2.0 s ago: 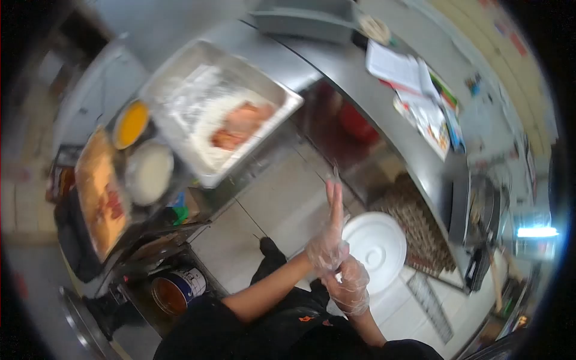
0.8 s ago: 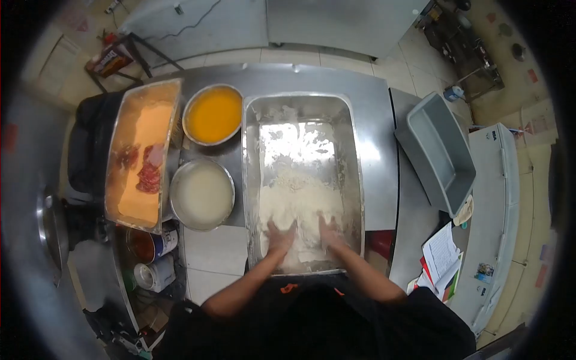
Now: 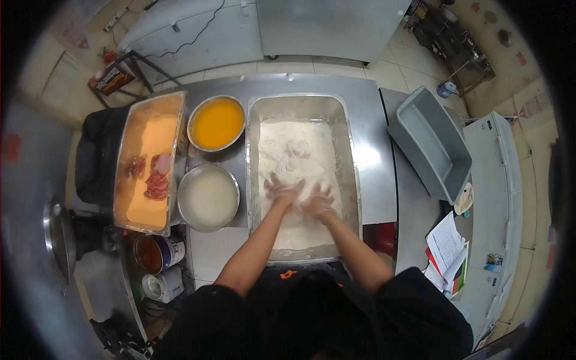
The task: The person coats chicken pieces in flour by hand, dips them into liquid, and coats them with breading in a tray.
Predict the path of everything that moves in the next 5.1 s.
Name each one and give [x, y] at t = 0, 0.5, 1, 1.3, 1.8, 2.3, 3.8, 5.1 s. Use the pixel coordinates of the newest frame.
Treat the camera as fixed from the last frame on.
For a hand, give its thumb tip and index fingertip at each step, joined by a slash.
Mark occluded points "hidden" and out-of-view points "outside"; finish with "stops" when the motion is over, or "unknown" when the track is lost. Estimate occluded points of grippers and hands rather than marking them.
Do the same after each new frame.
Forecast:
pale chicken pieces: [295, 155] [302, 154] [305, 160] [303, 168] [304, 150] stops
left hand: [300, 182]/[277, 174] [294, 205]/[289, 181] [293, 167]/[292, 148] [289, 194]/[294, 183] [285, 230]/[289, 220] [286, 228]/[284, 219] [288, 233]/[291, 216] [290, 209]/[292, 197]
right hand: [309, 194]/[316, 187] [312, 200]/[313, 189] [303, 212]/[305, 200] [314, 201]/[314, 186] [318, 230]/[318, 225] [312, 230]/[314, 224] [312, 234]/[312, 227] [315, 210]/[313, 199]

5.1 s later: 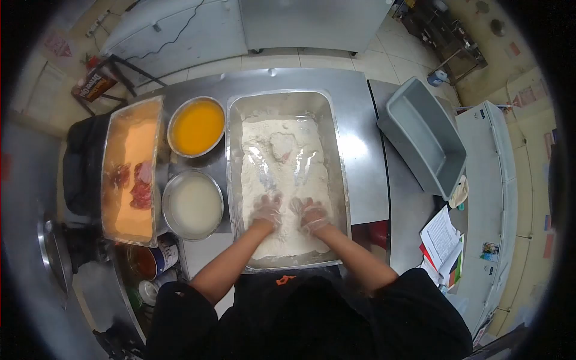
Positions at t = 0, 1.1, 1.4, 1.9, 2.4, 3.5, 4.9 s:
pale chicken pieces: [282, 147] [284, 178] [284, 172] [286, 159] [280, 204] [284, 232] [285, 234]
left hand: [276, 213]/[278, 200] [283, 230]/[279, 219] [280, 243]/[275, 235] [286, 145]/[281, 131] [273, 189]/[272, 172] [268, 211]/[269, 202] [271, 221]/[273, 220]
right hand: [302, 212]/[300, 201] [314, 243]/[308, 228] [300, 241]/[304, 239] [296, 178]/[294, 166] [295, 192]/[291, 175] [307, 220]/[303, 214] [308, 235]/[306, 234]

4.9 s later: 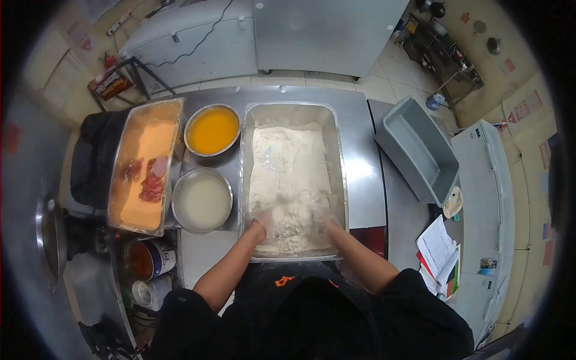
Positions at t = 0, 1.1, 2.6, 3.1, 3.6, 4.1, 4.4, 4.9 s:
pale chicken pieces: [292, 220] [285, 186] [285, 186] [287, 194] [277, 186] [273, 187] [285, 189] [295, 194]
left hand: [276, 217]/[278, 218] [274, 151]/[270, 147] [277, 224]/[274, 223] [277, 193]/[278, 178] [273, 189]/[273, 180] [275, 219]/[278, 208] [273, 230]/[275, 219] [271, 230]/[271, 221]
right hand: [310, 234]/[309, 234] [304, 149]/[306, 146] [299, 235]/[302, 236] [306, 200]/[309, 195] [302, 210]/[306, 203] [297, 232]/[299, 225] [303, 229]/[304, 224] [298, 229]/[299, 226]

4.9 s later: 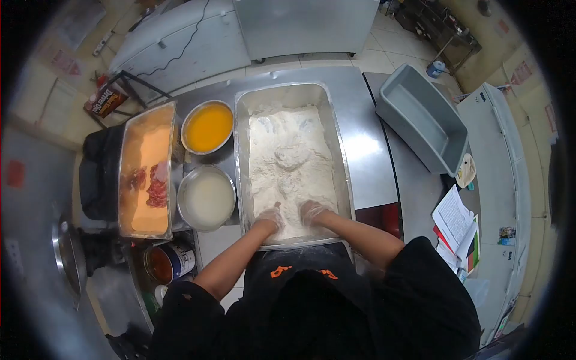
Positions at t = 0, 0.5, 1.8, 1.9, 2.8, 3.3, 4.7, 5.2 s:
left hand: [278, 219]/[278, 210] [277, 217]/[277, 216] [274, 202]/[279, 197] [278, 203]/[279, 195] [277, 203]/[274, 185] [280, 208]/[277, 193] [291, 207]/[279, 183] [288, 221]/[269, 191]
right hand: [306, 214]/[307, 212] [306, 219]/[307, 217] [311, 206]/[311, 203] [307, 198]/[308, 194] [303, 200]/[304, 190] [299, 201]/[298, 195] [291, 150]/[299, 145] [306, 197]/[307, 181]

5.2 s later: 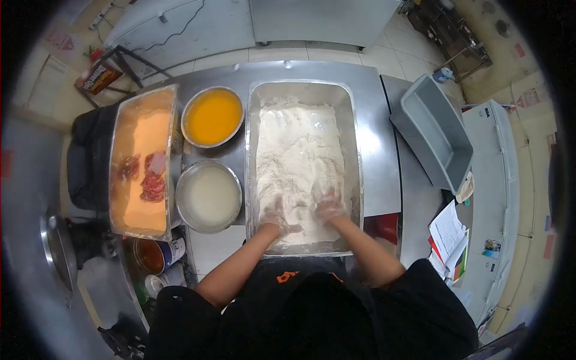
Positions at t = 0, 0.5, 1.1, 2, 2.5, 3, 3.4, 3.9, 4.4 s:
pale chicken pieces: hidden [300, 182] [295, 199] [297, 208] [300, 200] [297, 170] [302, 167] [298, 162] [300, 153]
left hand: [298, 229]/[279, 195] [293, 232]/[287, 223] [289, 215]/[283, 208] [288, 155]/[284, 156] [286, 209]/[282, 201] [283, 219]/[283, 218] [290, 191]/[275, 172] [290, 172]/[283, 149] [284, 206]/[289, 184]
right hand: [315, 203]/[318, 185] [307, 225]/[310, 219] [311, 215]/[315, 204] [302, 161]/[301, 157] [313, 198]/[313, 197] [315, 235]/[322, 227] [315, 189]/[319, 185] [313, 175]/[313, 168] [316, 212]/[314, 204]

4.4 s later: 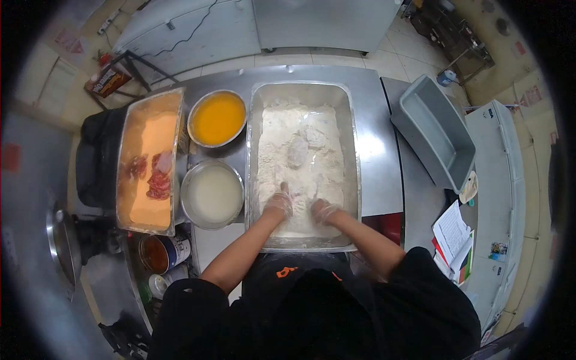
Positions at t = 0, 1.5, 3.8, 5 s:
red marinated chicken pieces: [157, 175] [157, 175] [168, 139] [159, 132]
left hand: [285, 204]/[290, 183] [296, 218]/[293, 200] [156, 206]/[158, 207] [147, 205]/[152, 198]
right hand: [317, 209]/[315, 202] [328, 203]/[328, 202] [165, 205]/[168, 200] [162, 189]/[164, 180]

